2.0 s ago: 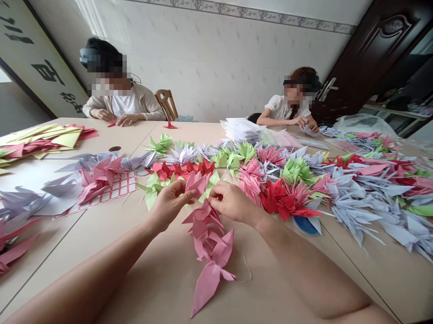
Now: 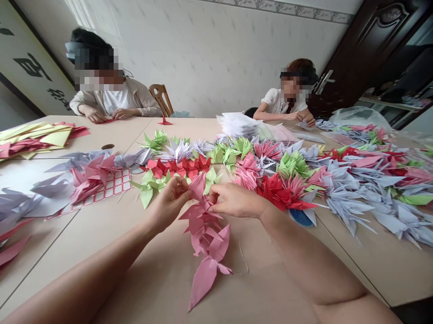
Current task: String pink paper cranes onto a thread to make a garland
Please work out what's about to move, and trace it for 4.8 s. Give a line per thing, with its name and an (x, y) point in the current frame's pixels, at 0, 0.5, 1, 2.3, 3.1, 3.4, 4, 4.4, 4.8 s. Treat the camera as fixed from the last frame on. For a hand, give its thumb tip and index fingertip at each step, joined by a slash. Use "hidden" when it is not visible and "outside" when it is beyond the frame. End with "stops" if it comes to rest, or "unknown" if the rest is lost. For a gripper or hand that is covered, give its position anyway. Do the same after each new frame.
string of pink paper cranes: (206, 234) (207, 230) (207, 227) (217, 237) (216, 217) (215, 217) (216, 217) (217, 217) (217, 213)
left hand: (193, 190)/(188, 190) (189, 185)/(181, 185) (188, 186)/(186, 189) (204, 203)/(206, 203) (193, 189)/(193, 194) (192, 190)/(190, 197) (183, 185)/(180, 193) (189, 192)/(183, 199) (189, 196)/(183, 204)
right hand: (213, 209)/(215, 206) (218, 191)/(213, 189) (215, 188)/(210, 187) (202, 196)/(195, 196) (210, 184)/(209, 176) (215, 196)/(212, 195) (226, 191)/(213, 192) (225, 188)/(215, 192) (227, 184)/(216, 186)

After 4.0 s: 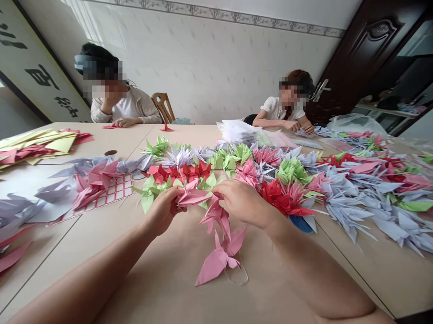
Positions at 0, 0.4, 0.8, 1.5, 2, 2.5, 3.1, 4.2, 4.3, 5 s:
string of pink paper cranes: (216, 223) (218, 223) (218, 219) (221, 217) (221, 217) (216, 231) stops
left hand: (184, 191)/(181, 199) (190, 198)/(184, 204) (189, 202)/(184, 210) (191, 205)/(193, 208) (191, 205)/(193, 208) (192, 195)/(189, 202) (197, 200)/(195, 198) (199, 202)/(187, 199) (199, 202)/(186, 199) (200, 201)/(197, 194)
right hand: (226, 197)/(213, 198) (225, 194)/(215, 198) (227, 190)/(216, 192) (229, 188)/(217, 192) (228, 191)/(217, 194) (208, 209)/(210, 204) (205, 197)/(208, 202) (199, 201)/(208, 197) (199, 202)/(207, 188) (204, 204)/(204, 199)

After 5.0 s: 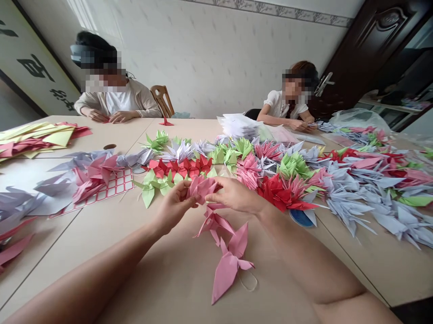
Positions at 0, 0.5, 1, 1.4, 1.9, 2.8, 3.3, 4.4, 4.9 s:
string of pink paper cranes: (218, 227) (213, 222) (216, 220) (215, 215) (213, 215) (212, 211) (212, 214) (214, 226) (216, 222)
left hand: (201, 194)/(198, 188) (192, 189)/(185, 185) (200, 203)/(208, 196) (205, 197)/(207, 194) (203, 196)/(204, 197) (198, 191)/(199, 193) (207, 205)/(207, 209) (200, 200)/(209, 201) (197, 192)/(193, 208)
right hand: (205, 197)/(206, 192) (214, 201)/(215, 207) (212, 188)/(209, 194) (210, 188)/(206, 194) (217, 188)/(214, 188) (223, 216)/(212, 218) (223, 215)/(219, 204) (218, 223)/(220, 230) (224, 217)/(229, 224)

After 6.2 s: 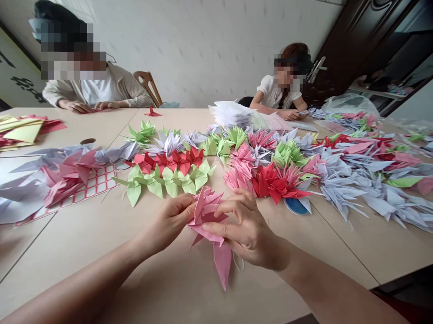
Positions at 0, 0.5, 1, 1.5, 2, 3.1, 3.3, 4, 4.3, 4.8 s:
string of pink paper cranes: (210, 225) (213, 222) (215, 224) (213, 226) (216, 224) (220, 227) (223, 222) (226, 222) (224, 218) (221, 217)
left hand: (204, 204)/(197, 222) (200, 207)/(210, 204) (211, 229)/(216, 202) (199, 215)/(213, 208) (200, 216)/(208, 215) (198, 215)/(207, 203) (193, 212)/(204, 202) (206, 220)/(211, 210) (208, 216)/(211, 207) (207, 208)/(210, 215)
right hand: (221, 225)/(202, 228) (223, 212)/(212, 210) (223, 214)/(213, 213) (217, 219)/(208, 211) (222, 217)/(214, 215) (221, 208)/(215, 207) (225, 199)/(223, 202) (225, 195)/(222, 196) (225, 201)/(220, 199) (224, 204)/(216, 201)

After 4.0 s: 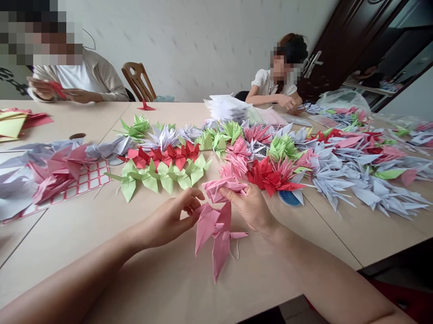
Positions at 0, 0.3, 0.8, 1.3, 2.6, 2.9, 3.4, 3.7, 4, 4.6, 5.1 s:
string of pink paper cranes: (221, 214) (218, 210) (215, 209) (212, 208) (208, 217) (202, 202) (202, 201) (203, 196) (203, 195) (196, 188) (202, 196)
left hand: (201, 212)/(206, 203) (202, 209)/(206, 200) (202, 201)/(204, 208) (194, 193)/(200, 198) (206, 211)/(194, 215) (198, 192)/(191, 198) (196, 191)/(194, 194) (197, 194)/(199, 194) (195, 194)/(200, 191) (186, 185)/(190, 185) (193, 191)/(194, 190)
right hand: (219, 188)/(216, 189) (220, 194)/(214, 192) (218, 197)/(211, 194) (217, 193)/(215, 196) (207, 207)/(203, 201) (220, 188)/(211, 182) (207, 215)/(206, 189) (208, 208)/(204, 196) (209, 211)/(205, 205) (211, 204)/(206, 205) (210, 203)/(213, 207)

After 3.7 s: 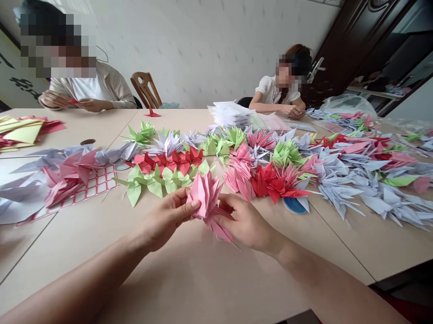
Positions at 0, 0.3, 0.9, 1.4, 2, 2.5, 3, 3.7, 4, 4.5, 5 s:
string of pink paper cranes: (207, 202) (207, 200) (201, 193) (206, 202) (209, 202) (206, 201) (206, 197) (205, 192) (207, 195) (210, 196) (208, 201)
left hand: (202, 200)/(203, 200) (200, 200)/(204, 197) (191, 191)/(195, 190) (198, 197)/(198, 195) (200, 196)/(195, 199) (199, 195)/(194, 197) (196, 190)/(193, 193) (197, 192)/(193, 196) (200, 195)/(195, 198) (201, 197)/(196, 199) (204, 203)/(199, 206)
right hand: (212, 214)/(208, 201) (213, 217)/(209, 210) (215, 210)/(210, 210) (215, 209)/(217, 213) (218, 203)/(217, 200) (219, 204)/(213, 201) (219, 213)/(217, 200) (218, 207)/(220, 211) (218, 207)/(218, 209) (223, 207)/(229, 212) (213, 210)/(215, 209)

